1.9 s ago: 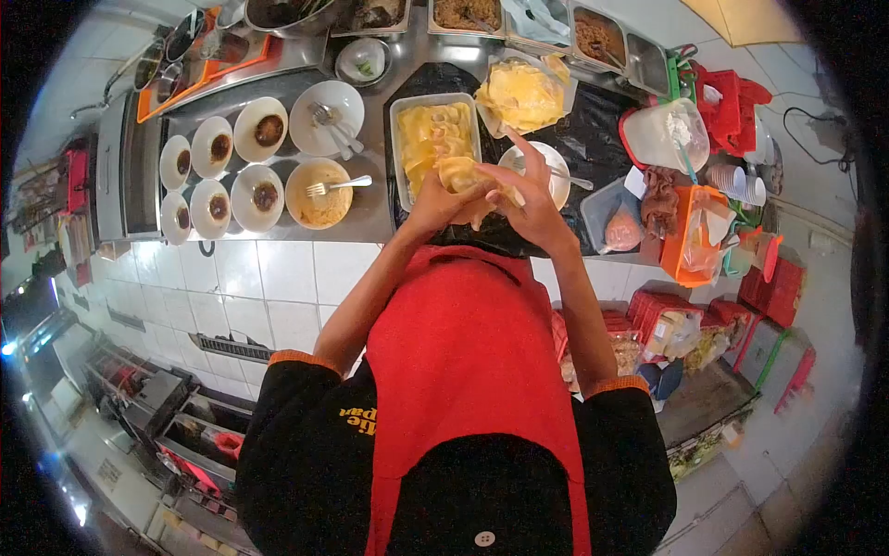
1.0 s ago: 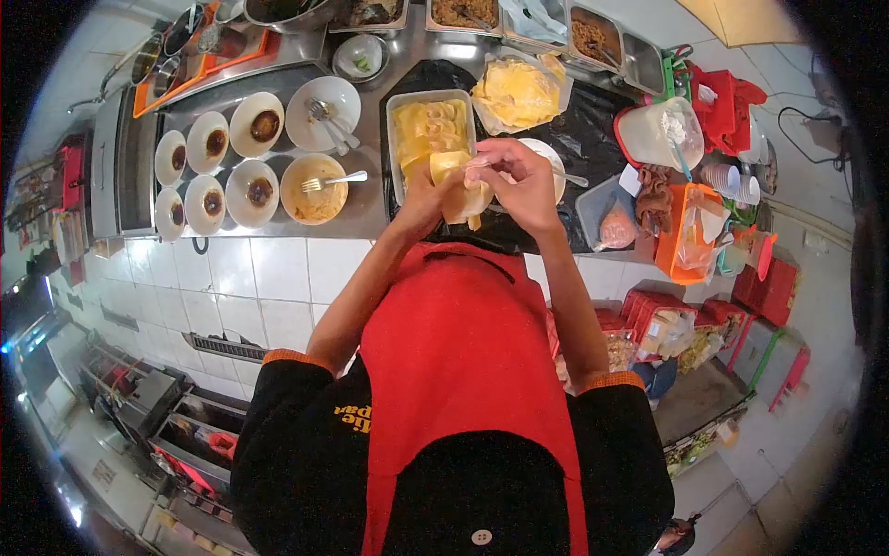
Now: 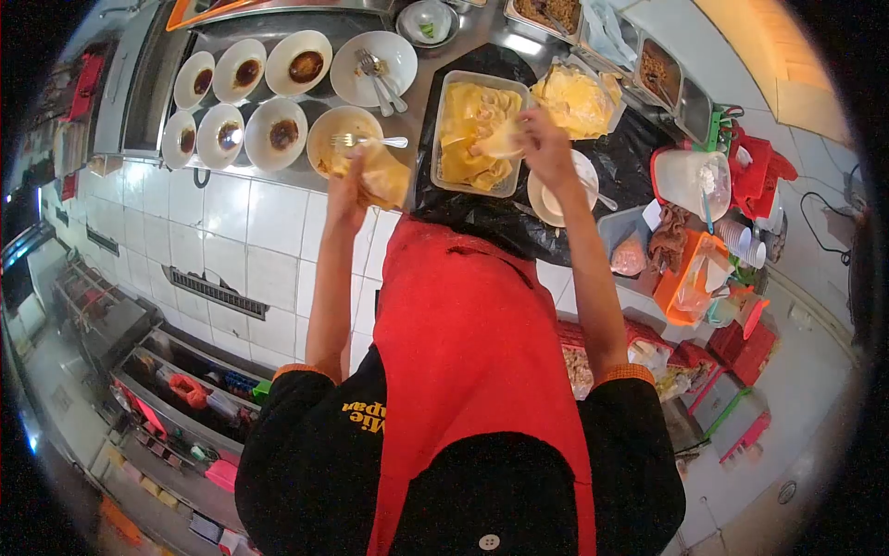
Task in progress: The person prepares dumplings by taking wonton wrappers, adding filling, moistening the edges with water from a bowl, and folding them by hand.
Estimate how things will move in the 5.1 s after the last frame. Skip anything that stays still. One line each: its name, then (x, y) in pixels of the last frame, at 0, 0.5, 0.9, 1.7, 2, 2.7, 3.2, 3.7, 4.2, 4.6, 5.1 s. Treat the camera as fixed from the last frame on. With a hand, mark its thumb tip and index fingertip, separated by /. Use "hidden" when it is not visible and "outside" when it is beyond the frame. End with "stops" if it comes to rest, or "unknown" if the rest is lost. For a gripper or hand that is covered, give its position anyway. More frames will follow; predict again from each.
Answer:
blue plastic spoon: (706, 207) (706, 207) (706, 207) (706, 207) (706, 207) (712, 195) (717, 207) (520, 142) (485, 112) (672, 136) (709, 196)
small stack of yellow wonton wrappers: (379, 175) (421, 186) (457, 172) (396, 136) (383, 164) (418, 156) (407, 173) (386, 178) (379, 187) (378, 188) (440, 155)
folded yellow wonton: (501, 140) (466, 150) (483, 155) (473, 142) (484, 147) hidden hidden hidden hidden hidden hidden
left hand: (360, 150)/(368, 146) (432, 158)/(431, 160) (468, 140)/(458, 137) (389, 93)/(393, 92) (360, 129)/(374, 123) (401, 110)/(422, 109) (385, 132)/(404, 125) (359, 140)/(375, 133) (351, 152)/(368, 144) (352, 152)/(368, 146) (409, 106)/(440, 109)
right hand: (520, 133)/(518, 120) (480, 149)/(487, 132) (488, 173)/(480, 161) (450, 144)/(462, 108) (528, 136)/(547, 115) (708, 206)/(716, 208) (726, 221)/(727, 221) (544, 152)/(546, 148) (497, 114)/(504, 113) (687, 171)/(689, 166) (693, 184)/(703, 184)

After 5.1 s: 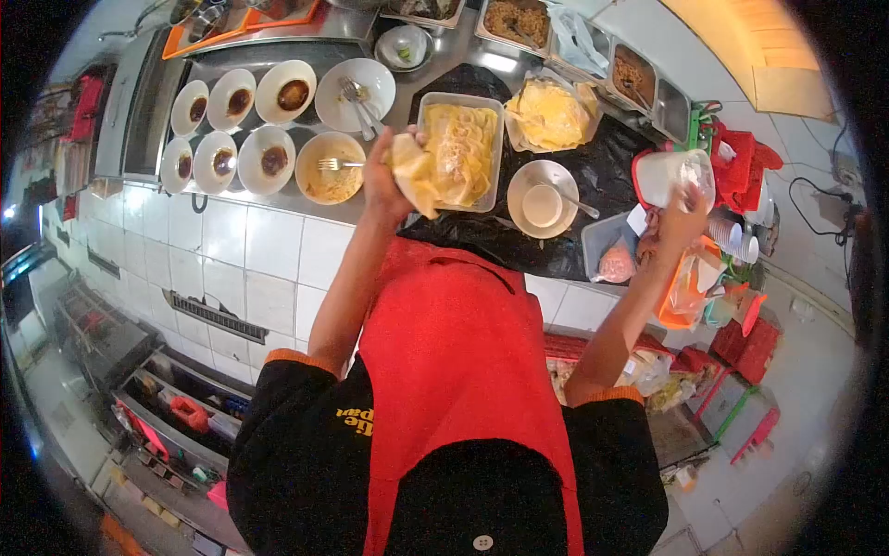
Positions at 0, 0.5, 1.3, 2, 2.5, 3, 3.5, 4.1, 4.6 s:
blue plastic spoon: (686, 192) (689, 210) stops
small stack of yellow wonton wrappers: (414, 174) (465, 163) (450, 183) (451, 182) (483, 157) (500, 173) (457, 164) (491, 179) (479, 189)
folded yellow wonton: hidden hidden hidden hidden hidden (492, 154) (450, 151) (485, 161) (463, 160)
left hand: (383, 129)/(412, 130) (435, 127)/(458, 123) (434, 125)/(478, 109) (425, 124)/(468, 109) (433, 132)/(468, 135) (506, 159)/(517, 151) (475, 159)/(467, 148) (506, 170)/(504, 163) (477, 159)/(473, 145)
right hand: (671, 182)/(682, 182) (485, 165)/(498, 148) (473, 177)/(485, 155) (476, 174)/(481, 149) (509, 170)/(510, 150) (542, 166)/(557, 143) (536, 227)/(546, 206) (514, 184)/(516, 158) (498, 163)/(503, 141)

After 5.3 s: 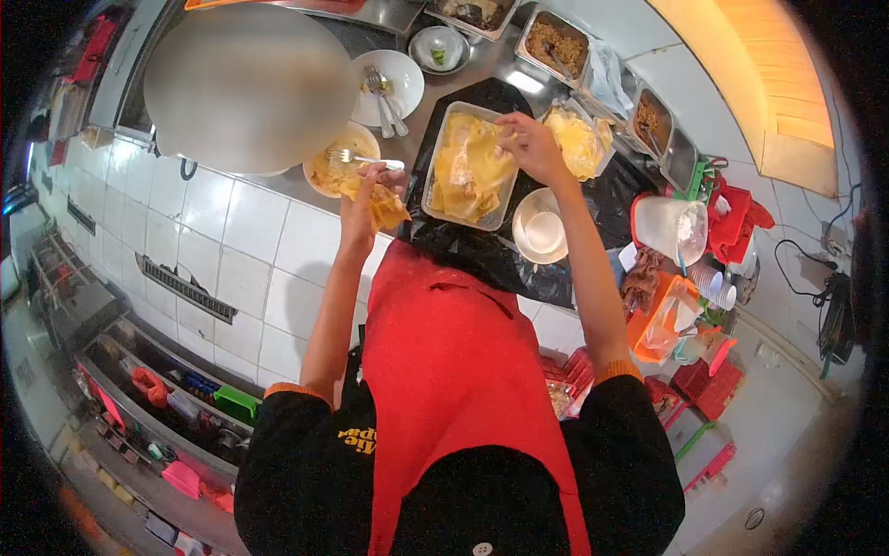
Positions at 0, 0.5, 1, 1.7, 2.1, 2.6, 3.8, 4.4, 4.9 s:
small stack of yellow wonton wrappers: (382, 206) (423, 187) (476, 176) (503, 186) (501, 200) (504, 162) hidden hidden hidden
yellow wonton wrapper: hidden hidden hidden hidden hidden hidden (574, 139) (583, 142) (573, 161)
left hand: (372, 171)/(383, 166) (412, 159)/(424, 135) (498, 175)/(490, 169) (499, 164)/(502, 158) (503, 193)/(496, 179) (448, 179)/(434, 163) (524, 161)/(529, 150) (539, 169)/(544, 161) (570, 164)/(567, 142)
right hand: (503, 144)/(498, 126) (490, 152)/(494, 137) (513, 189)/(521, 164) (532, 184)/(542, 160) (529, 201)/(538, 176) (514, 156)/(517, 143) (589, 155)/(600, 158) (629, 156)/(634, 151) (603, 160)/(613, 151)

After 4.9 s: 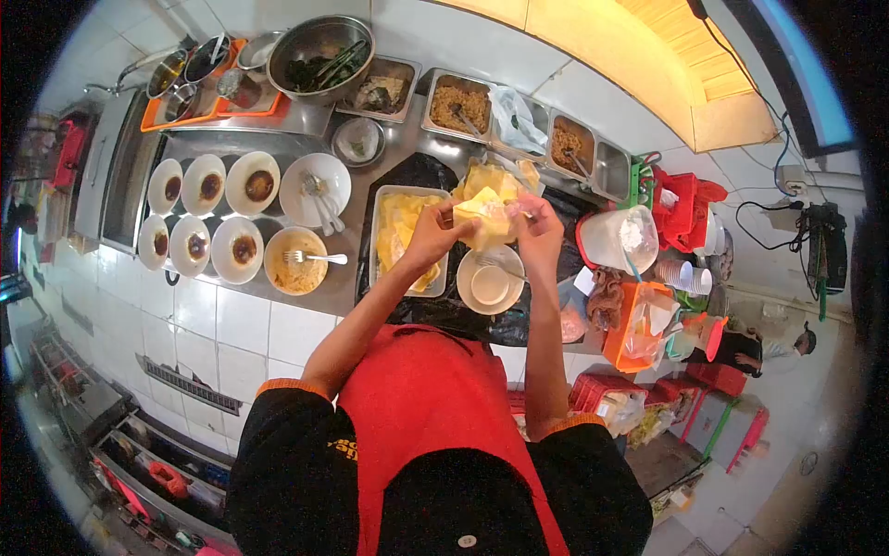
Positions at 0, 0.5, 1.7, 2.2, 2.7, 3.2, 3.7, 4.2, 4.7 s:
yellow wonton wrapper: (485, 218) (454, 265) (443, 266) (496, 195) (494, 195) hidden hidden hidden hidden
thick stack of yellow wonton wrappers: hidden hidden hidden hidden hidden hidden (491, 189) (492, 190) (424, 241)
left hand: (479, 223)/(476, 202) (440, 248)/(443, 237) (445, 272)/(446, 268) (424, 253)/(426, 251) (414, 238)/(417, 238) (419, 230)/(421, 230) (422, 237)/(423, 236) (422, 237)/(423, 235) (389, 196)/(433, 195)
right hand: (510, 210)/(518, 198) (467, 257)/(469, 239) (462, 282)/(465, 265) (521, 193)/(522, 172) (524, 186)/(526, 171) (512, 198)/(520, 174) (512, 201)/(523, 180) (504, 192)/(515, 167) (433, 233)/(433, 197)

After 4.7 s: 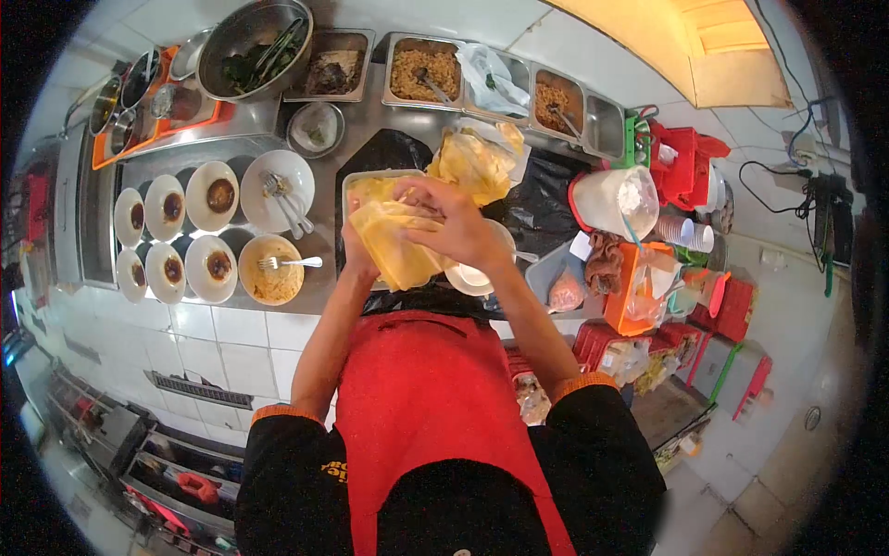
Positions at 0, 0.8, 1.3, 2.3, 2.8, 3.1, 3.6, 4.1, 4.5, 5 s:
thick stack of yellow wonton wrappers: (397, 242) (382, 225) (393, 226) (387, 227) (368, 241) (365, 238) (395, 231) (386, 234) (386, 231) (396, 228)
left hand: (352, 193)/(402, 183) (360, 208)/(384, 187) (345, 199)/(392, 187) (360, 198)/(398, 191) (334, 224)/(365, 203) (333, 226)/(360, 203) (352, 198)/(397, 189) (371, 220)/(386, 212) (364, 216)/(384, 205) (381, 208)/(397, 204)
right hand: (404, 236)/(399, 194) (486, 165)/(493, 145) (409, 210)/(410, 187) (455, 200)/(453, 178) (476, 163)/(482, 150) (478, 152)/(485, 138) (402, 224)/(395, 197) (482, 144)/(486, 132) (481, 146)/(485, 134) (495, 168)/(501, 154)

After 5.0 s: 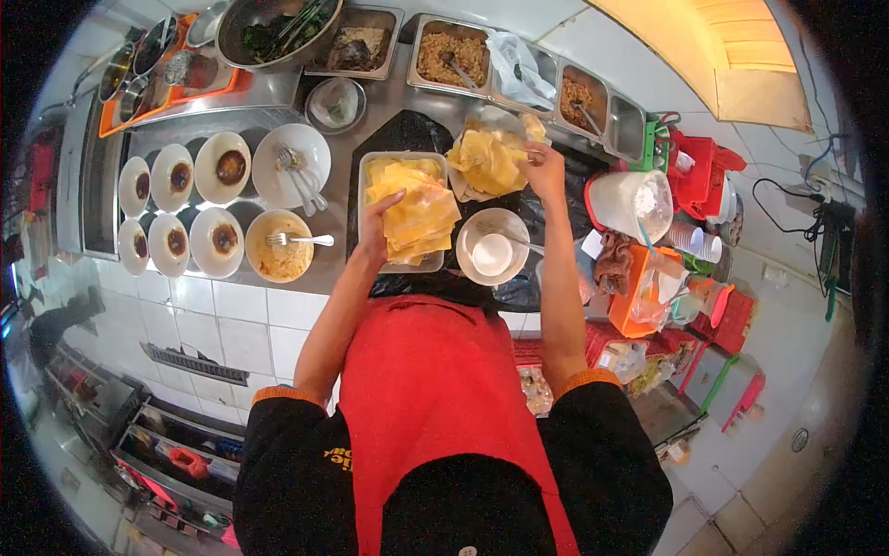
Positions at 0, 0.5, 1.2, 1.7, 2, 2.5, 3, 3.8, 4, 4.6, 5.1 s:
thick stack of yellow wonton wrappers: (414, 211) (425, 210) (445, 238) (437, 246) (441, 245) (437, 236) (430, 229) (382, 238) (382, 233) (397, 226) (417, 235)
yellow wonton wrapper: (503, 163) (484, 188) (438, 192) (424, 212) (435, 216) (421, 203) (426, 201) hidden hidden hidden hidden
yellow wonton wrapper: hidden hidden hidden hidden hidden hidden hidden (526, 127) (524, 124) (516, 171) (413, 247)
left hand: (401, 190)/(416, 187) (416, 179)/(439, 180) (421, 205)/(447, 196) (415, 207)/(441, 194) (421, 212)/(448, 206) (408, 193)/(444, 187) (387, 192)/(438, 182) (363, 226)/(367, 210) (365, 219)/(373, 205) (379, 214)/(393, 204) (364, 198)/(434, 190)
right hand: (517, 158)/(523, 145) (515, 181)/(517, 153) (486, 208)/(496, 190) (430, 226)/(451, 189) (435, 209)/(440, 174) (456, 193)/(453, 174) (456, 255)/(451, 237) (534, 119)/(542, 121) (523, 123)/(535, 121) (523, 185)/(533, 177) (448, 245)/(457, 226)

